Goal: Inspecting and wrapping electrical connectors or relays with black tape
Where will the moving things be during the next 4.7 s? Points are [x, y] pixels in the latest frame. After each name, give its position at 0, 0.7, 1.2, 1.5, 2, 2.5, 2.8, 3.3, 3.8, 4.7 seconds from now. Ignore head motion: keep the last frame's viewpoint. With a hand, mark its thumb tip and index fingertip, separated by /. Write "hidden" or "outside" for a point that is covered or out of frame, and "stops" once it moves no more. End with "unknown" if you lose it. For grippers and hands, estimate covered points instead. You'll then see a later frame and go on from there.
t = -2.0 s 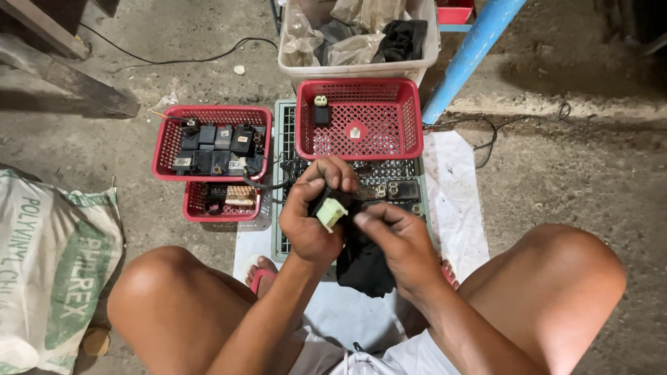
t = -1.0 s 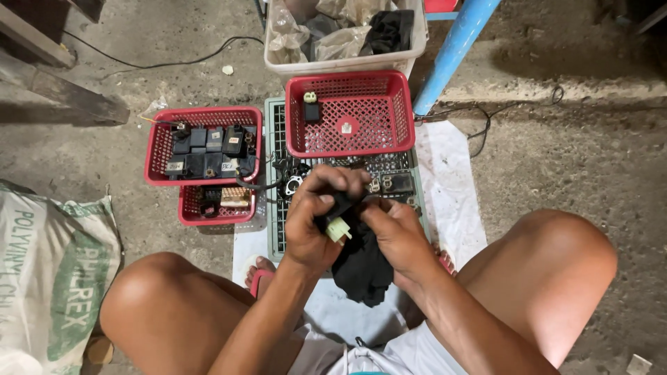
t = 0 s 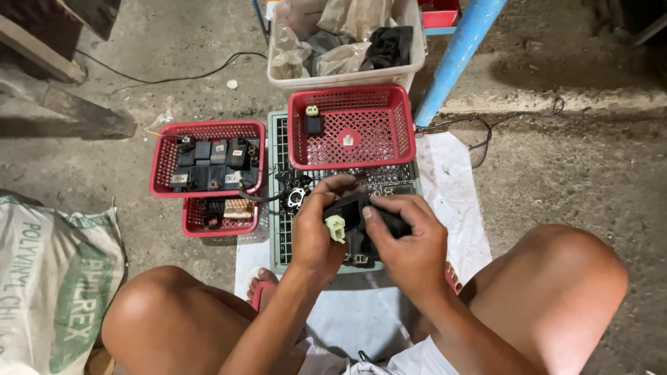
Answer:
black relay module with pale green connector: [343, 215] [340, 221] [348, 225] [352, 225] [333, 222] [335, 222] [339, 225] [353, 221] [360, 205] [360, 210]
black cloth rag: [377, 229] [367, 252] [382, 297] [371, 280] [393, 249] [375, 258] [377, 251] [385, 239] [386, 238] [388, 252]
left hand: [332, 198]/[352, 179] [328, 213]/[331, 204] [337, 220]/[331, 217] [341, 220]/[336, 217] [318, 205]/[323, 193] [319, 206]/[328, 193] [324, 206]/[333, 198] [339, 210]/[365, 197] [332, 186]/[369, 188] [366, 232]/[380, 189]
right hand: [366, 211]/[372, 204] [358, 218]/[360, 213] [359, 236]/[352, 234] [362, 223]/[364, 231] [400, 202]/[400, 204] [369, 226]/[374, 213] [363, 233]/[372, 225] [378, 216]/[378, 204] [374, 224]/[378, 214] [377, 220]/[381, 214]

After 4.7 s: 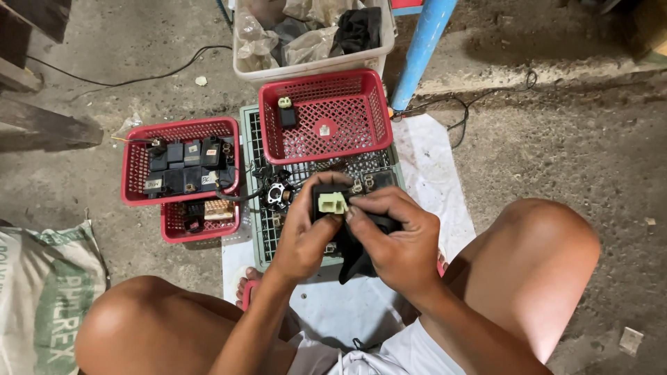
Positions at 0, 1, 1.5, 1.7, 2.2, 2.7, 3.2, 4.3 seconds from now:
black cloth rag: [362, 244] [366, 246] [362, 253] [362, 248] [360, 249] [362, 228] [356, 241] [347, 250]
left hand: [339, 226]/[351, 181] [342, 224]/[356, 198] [347, 222]/[357, 198] [344, 217]/[356, 193] [318, 229]/[340, 180] [312, 196]/[346, 170] [296, 192]/[330, 168] [308, 193]/[340, 176]
right hand: [349, 213]/[352, 206] [363, 207]/[359, 199] [372, 196]/[362, 192] [366, 199]/[361, 190] [354, 232]/[357, 211] [344, 212]/[346, 203] [351, 211]/[350, 206] [343, 219]/[353, 217]

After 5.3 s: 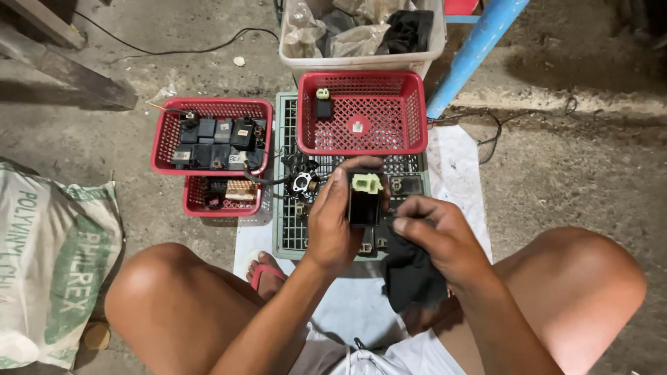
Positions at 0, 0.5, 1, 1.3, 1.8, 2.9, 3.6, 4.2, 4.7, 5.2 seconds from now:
black relay module with pale green connector: [365, 199] [370, 198] [373, 194] [374, 189] [371, 187] [386, 192] [387, 190] [386, 190] [374, 191] [372, 195]
black cloth rag: [411, 269] [398, 258] [393, 231] [399, 233] [399, 233] [401, 243] [411, 232] [408, 227] [405, 222] [400, 230]
left hand: [337, 170]/[378, 162] [340, 170]/[377, 155] [346, 175]/[378, 162] [345, 174]/[370, 140] [338, 166]/[385, 153] [363, 185]/[393, 166] [364, 189]/[386, 166] [378, 195]/[379, 151] [368, 210]/[379, 161] [378, 209]/[388, 164]
right hand: [398, 223]/[395, 223] [398, 224]/[402, 212] [384, 228]/[380, 213] [386, 220]/[393, 201] [386, 215]/[385, 202] [397, 205]/[390, 194] [399, 205]/[397, 201] [394, 207]/[402, 196] [388, 231]/[406, 189] [384, 237]/[396, 202]

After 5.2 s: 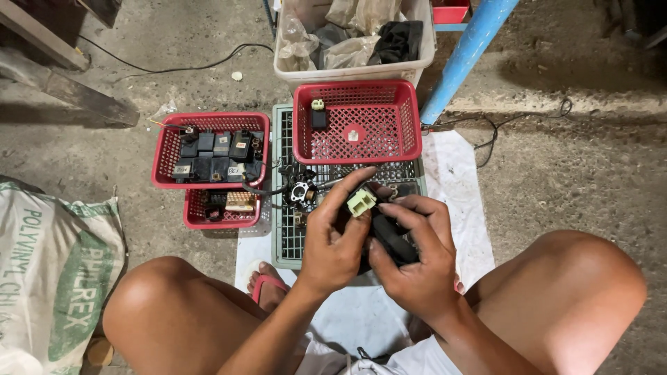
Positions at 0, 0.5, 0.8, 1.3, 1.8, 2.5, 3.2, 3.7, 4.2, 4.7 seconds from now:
black relay module with pale green connector: [361, 203] [364, 200] [370, 198] [372, 192] [380, 196] [368, 190] [382, 195] [388, 197] [391, 198] [374, 187]
black cloth rag: [390, 236] [392, 233] [394, 235] [391, 234] [398, 242] [400, 246] [396, 239] [401, 243] [404, 245] [390, 233]
left hand: [366, 217]/[374, 172] [360, 221]/[370, 167] [365, 227]/[370, 164] [369, 219]/[366, 165] [375, 222]/[370, 175] [364, 210]/[357, 161] [377, 222]/[376, 173] [372, 228]/[384, 180] [374, 225]/[386, 177] [372, 217]/[369, 158]
right hand: [375, 243]/[384, 208] [381, 235]/[390, 206] [385, 229]/[389, 206] [379, 228]/[392, 201] [395, 228]/[403, 212] [409, 224]/[405, 205] [396, 223]/[400, 208] [396, 222]/[403, 209] [411, 219]/[413, 208] [391, 222]/[399, 212]

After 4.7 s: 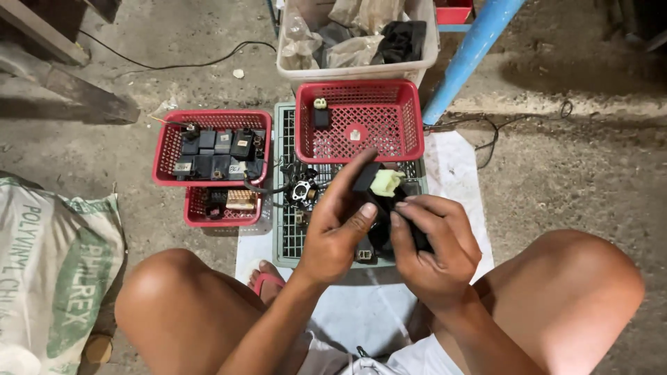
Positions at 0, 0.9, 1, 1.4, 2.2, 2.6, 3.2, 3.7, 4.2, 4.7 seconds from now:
black relay module with pale green connector: [378, 183] [393, 196] [395, 196] [400, 197] [364, 200] [379, 208] [374, 221] [367, 228] [375, 212] [375, 210]
black cloth rag: [394, 229] [405, 245] [405, 247] [411, 251] [404, 260] [403, 255] [405, 261] [442, 227] [399, 258] [401, 257]
left hand: [376, 213]/[374, 154] [376, 226]/[387, 174] [372, 226]/[389, 172] [379, 223]/[395, 172] [348, 184]/[375, 166] [382, 232]/[393, 180] [378, 238]/[395, 206] [373, 237]/[389, 204] [377, 228]/[386, 187] [374, 228]/[385, 181]
right hand: [395, 218]/[403, 208] [402, 222]/[411, 213] [404, 221]/[409, 211] [424, 216]/[427, 207] [389, 226]/[386, 216] [396, 225]/[400, 211] [405, 229]/[404, 230] [470, 191]/[458, 188] [401, 232]/[395, 220] [402, 239]/[399, 215]

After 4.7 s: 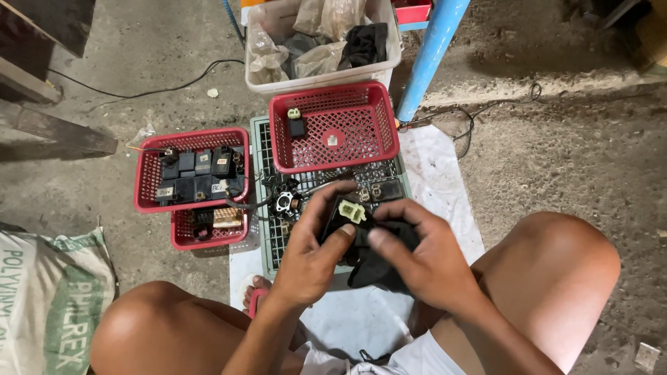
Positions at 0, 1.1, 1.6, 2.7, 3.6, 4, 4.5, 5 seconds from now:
black relay module with pale green connector: [348, 217] [355, 239] [347, 234] [357, 243] [353, 243] [357, 247] [351, 242] [358, 244]
black cloth rag: [379, 260] [389, 258] [384, 256] [394, 256] [395, 266] [392, 268] [390, 261] [393, 260]
left hand: [348, 235]/[355, 187] [357, 254]/[371, 220] [354, 246]/[356, 212] [358, 257]/[366, 217] [356, 260]/[365, 214] [356, 265]/[364, 221] [352, 258]/[361, 218] [359, 259]/[365, 217]
right hand: [378, 242]/[374, 219] [394, 234]/[390, 228] [381, 248]/[377, 221] [382, 257]/[377, 226] [385, 265]/[389, 212] [384, 258]/[377, 232] [384, 249]/[379, 230] [387, 250]/[380, 233]

